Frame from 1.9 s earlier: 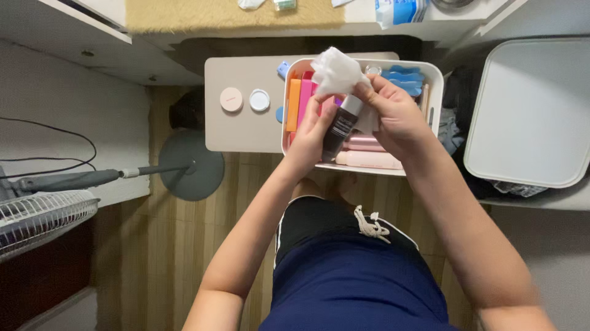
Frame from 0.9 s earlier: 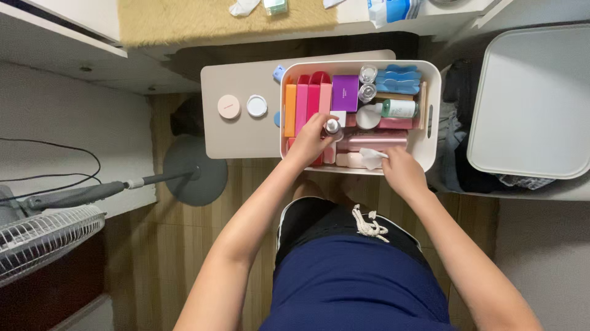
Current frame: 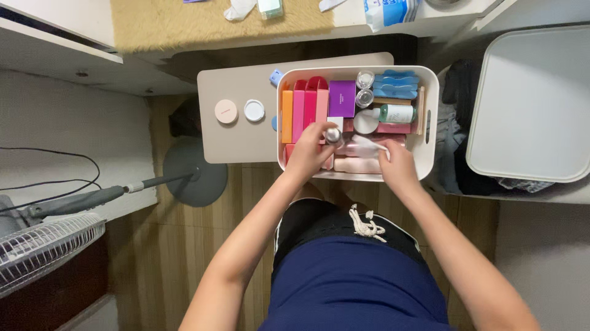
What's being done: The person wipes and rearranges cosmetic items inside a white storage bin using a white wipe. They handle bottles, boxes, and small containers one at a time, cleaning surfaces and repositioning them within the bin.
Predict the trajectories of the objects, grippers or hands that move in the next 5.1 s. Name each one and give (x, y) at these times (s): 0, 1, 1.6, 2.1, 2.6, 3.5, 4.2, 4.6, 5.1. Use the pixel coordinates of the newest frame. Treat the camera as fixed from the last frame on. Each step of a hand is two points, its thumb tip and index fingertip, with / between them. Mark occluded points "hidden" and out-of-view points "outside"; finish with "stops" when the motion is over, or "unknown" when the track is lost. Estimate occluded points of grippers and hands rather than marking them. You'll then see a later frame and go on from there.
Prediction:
white wipe: (367, 145) (298, 144) (324, 116) (352, 109) (344, 181) (322, 150) (319, 162) (316, 166) (386, 170)
dark serum bottle with white cap: (334, 138) (300, 137) (337, 171) (320, 159) (322, 157) (323, 150) (309, 165) (313, 170) (328, 149)
left hand: (336, 146)/(332, 128) (287, 132)/(312, 125) (321, 139)/(340, 140) (300, 138)/(328, 132) (338, 152)/(314, 131) (304, 135)/(322, 133) (293, 167)/(308, 152) (297, 171)/(314, 161) (325, 154)/(322, 141)
right hand: (379, 150)/(381, 141) (310, 158)/(303, 127) (354, 125)/(336, 125) (363, 119)/(344, 111) (344, 151)/(327, 154) (339, 164)/(328, 178) (311, 175)/(317, 163) (311, 181)/(326, 196) (389, 154)/(395, 157)

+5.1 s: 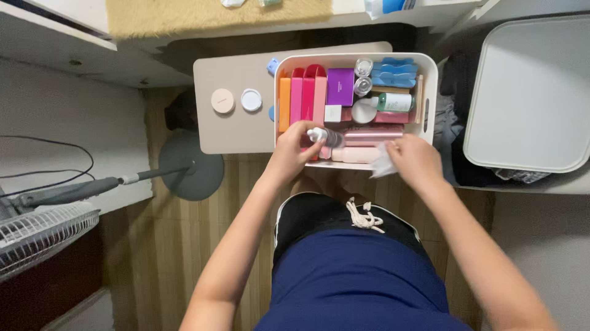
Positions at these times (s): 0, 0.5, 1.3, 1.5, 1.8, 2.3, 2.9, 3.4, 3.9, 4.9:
left hand: (323, 143)/(320, 130) (328, 137)/(330, 123) (319, 145)/(327, 129) (323, 142)/(329, 130) (324, 147)/(328, 132) (329, 145)/(334, 132) (330, 135)/(330, 133) (326, 133)/(327, 135) (321, 135)/(321, 136) (343, 146)/(348, 139)
right hand: (387, 146)/(393, 149) (368, 143)/(362, 133) (370, 145)/(367, 135) (370, 145)/(368, 133) (371, 145)/(368, 133) (372, 146)/(370, 133) (372, 145)/(369, 132) (373, 145)/(368, 130) (375, 145)/(370, 130) (388, 155)/(393, 138)

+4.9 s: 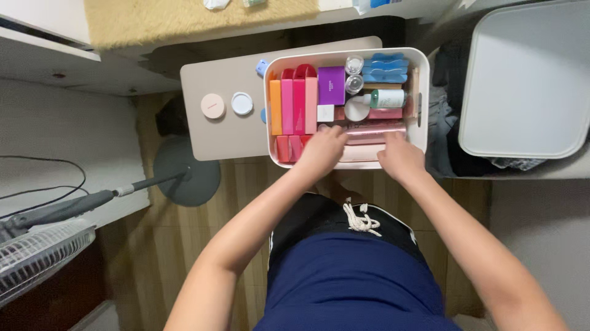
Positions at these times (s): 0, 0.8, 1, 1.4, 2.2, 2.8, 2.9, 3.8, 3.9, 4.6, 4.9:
white wipe: hidden (392, 160) (392, 165) (420, 188) (297, 110) (322, 40) (356, 46) (391, 104) (389, 86) (273, 64) (283, 81)
pink dropper bottle with white cap: hidden hidden hidden hidden hidden outside outside outside outside (275, 52) (286, 68)
left hand: (338, 147)/(343, 139) (351, 137)/(366, 121) (349, 137)/(363, 120) (358, 172)/(357, 159) (285, 120)/(281, 104) outside outside outside outside (280, 62)/(298, 65) (276, 85)/(303, 80)
right hand: (384, 152)/(388, 135) (397, 139)/(397, 136) (401, 141)/(406, 132) (435, 166)/(428, 159) (307, 113)/(309, 92) (324, 42)/(327, 44) (355, 49)/(358, 50) (391, 107)/(403, 97) (390, 89)/(405, 76) (255, 91)/(283, 47) (279, 93)/(294, 42)

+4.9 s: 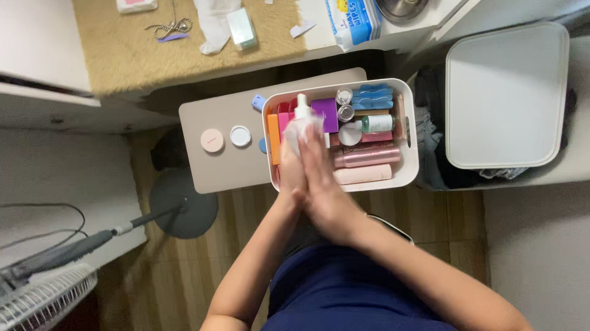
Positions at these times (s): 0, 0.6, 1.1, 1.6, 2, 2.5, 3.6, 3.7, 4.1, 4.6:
white wipe: (301, 134) (281, 138) (268, 156) (273, 148) (279, 141) (286, 130) (355, 144) (353, 148) (347, 161) (315, 114)
pink dropper bottle with white cap: (303, 124) (281, 143) (273, 151) (280, 196) (297, 172) (289, 152) (327, 134) (329, 132) (326, 130) (316, 131)
left hand: (289, 134)/(312, 127) (282, 157)/(282, 136) (285, 176)/(285, 152) (255, 187)/(292, 190) (278, 154)/(295, 154) (274, 155)/(289, 133) (342, 135)/(320, 112) (343, 130)/(313, 119) (345, 134)/(312, 113) (306, 122)/(319, 115)
right hand: (311, 155)/(314, 106) (296, 185)/(290, 138) (274, 211)/(263, 164) (266, 184)/(277, 173) (276, 155)/(288, 137) (304, 155)/(287, 122) (352, 119)/(327, 120) (339, 129)/(324, 132) (345, 130)/(320, 126) (297, 170)/(303, 112)

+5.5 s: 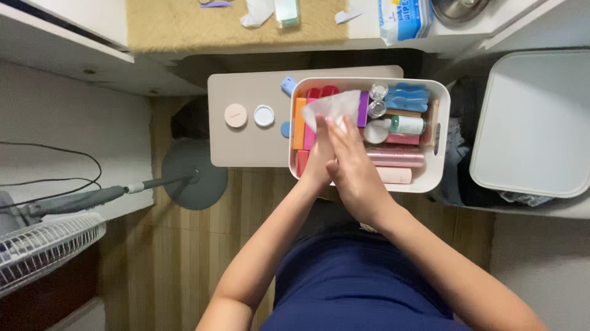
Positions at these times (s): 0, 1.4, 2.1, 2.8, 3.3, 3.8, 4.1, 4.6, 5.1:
pink dropper bottle with white cap: hidden (345, 139) (351, 150) (357, 152) hidden hidden hidden hidden (344, 147)
tall metallic pink bottle: (391, 159) (391, 159) (393, 153) (400, 153) (402, 153) (404, 154) (403, 154) (404, 153) (397, 156)
left hand: (315, 115)/(349, 118) (348, 143)/(346, 130) (356, 152)/(355, 145) (356, 156)/(358, 147) (354, 152)/(355, 148) (351, 155)/(354, 150) (348, 161)/(350, 158) (346, 162)/(350, 157) (344, 149)/(344, 140)
right hand: (329, 155)/(329, 116) (395, 166)/(391, 155) (380, 167)/(363, 148) (382, 163)/(368, 149) (381, 166)/(364, 150) (383, 163)/(369, 149) (379, 165)/(375, 153) (380, 164)/(378, 149) (351, 163)/(347, 156)

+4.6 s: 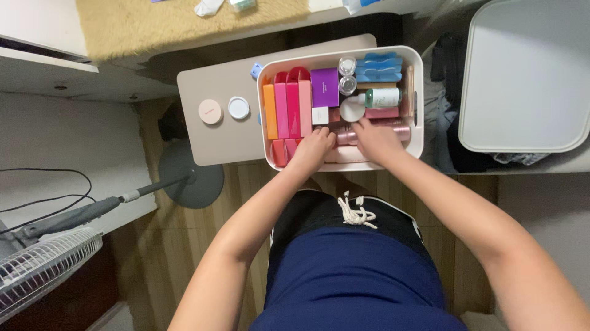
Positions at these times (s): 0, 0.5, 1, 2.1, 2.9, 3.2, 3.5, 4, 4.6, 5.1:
white wipe: hidden hidden (366, 134) (369, 135) (367, 129) (372, 130) (367, 136) (385, 160) (415, 200) (420, 200)
pink dropper bottle with white cap: hidden (315, 133) (303, 144) (293, 137) (286, 132) (284, 131) (285, 132) (363, 151) (421, 169) (427, 166)
tall metallic pink bottle: (372, 133) (377, 134) (378, 133) (375, 132) (375, 125) (378, 126) (371, 128) (368, 117) (372, 126) (376, 131)
left hand: (325, 148)/(328, 142) (315, 136)/(313, 127) (305, 147)/(301, 140) (289, 144)/(284, 136) (284, 141)/(275, 134) (281, 141)/(272, 132) (288, 139)/(281, 128) (363, 160)/(369, 144) (351, 137)/(356, 122) (350, 142)/(366, 124)
right hand: (360, 145)/(357, 129) (334, 147)/(330, 139) (338, 147)/(333, 148) (337, 146)/(336, 147) (338, 143)/(338, 141) (343, 141)/(342, 139) (334, 143)/(328, 137) (362, 164)/(364, 136) (408, 170)/(418, 165) (418, 165)/(426, 164)

